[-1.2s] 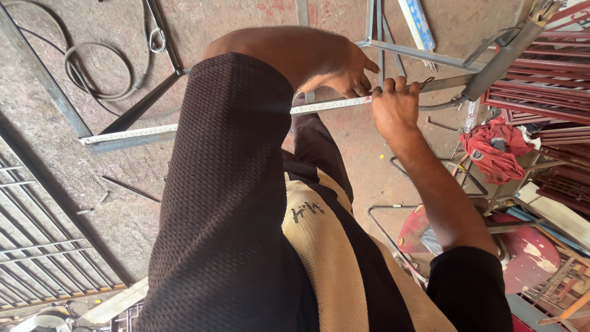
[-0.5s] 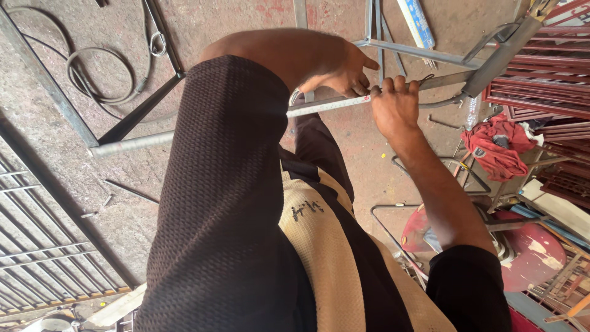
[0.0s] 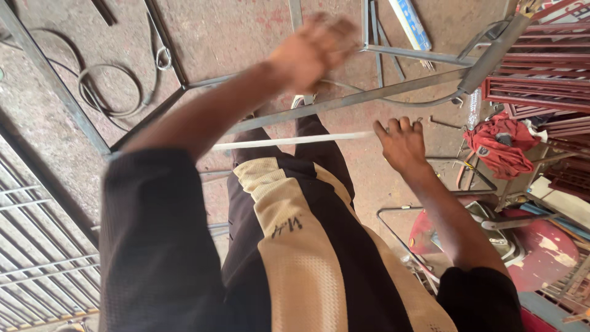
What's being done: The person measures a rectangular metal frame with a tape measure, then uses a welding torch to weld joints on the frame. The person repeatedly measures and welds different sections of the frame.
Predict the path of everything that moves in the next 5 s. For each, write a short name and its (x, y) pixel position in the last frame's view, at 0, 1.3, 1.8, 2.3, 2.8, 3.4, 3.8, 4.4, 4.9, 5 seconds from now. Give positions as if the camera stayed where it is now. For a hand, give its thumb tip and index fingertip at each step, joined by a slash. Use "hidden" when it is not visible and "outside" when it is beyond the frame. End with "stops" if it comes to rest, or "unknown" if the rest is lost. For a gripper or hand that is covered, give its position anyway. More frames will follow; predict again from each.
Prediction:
blue tape measure: (396, 135) (355, 75) stops
black welding electrode holder with rod: (493, 55) (493, 55) (493, 55) (495, 19) (554, 61) (521, 202) (484, 242) (434, 240) (450, 225) (452, 224)
left hand: (321, 87)/(348, 49) (273, 40)/(274, 49) (275, 40)/(274, 49) (280, 37)/(275, 47) (276, 36)/(271, 46) (279, 38)/(273, 47) (275, 36)/(269, 46) (274, 35)/(268, 45) (274, 35)/(272, 39) (275, 36)/(272, 42)
right hand: (389, 138)/(378, 122) (361, 57)/(361, 52) (351, 60)/(362, 46) (467, 17)/(535, 5) (517, 50)/(586, 17) (437, 209)/(534, 194) (426, 250)/(494, 213) (403, 249)/(431, 213) (404, 249)/(453, 196) (405, 244)/(452, 192)

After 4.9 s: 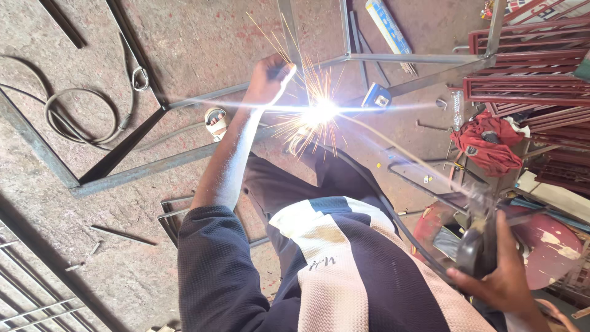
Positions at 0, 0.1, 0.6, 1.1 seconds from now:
black welding electrode holder with rod: (478, 240) (481, 239) (465, 253) (453, 250)
right hand: (450, 274)/(493, 216) (453, 270)/(492, 212) (448, 276)/(488, 244) (455, 270)/(473, 239)

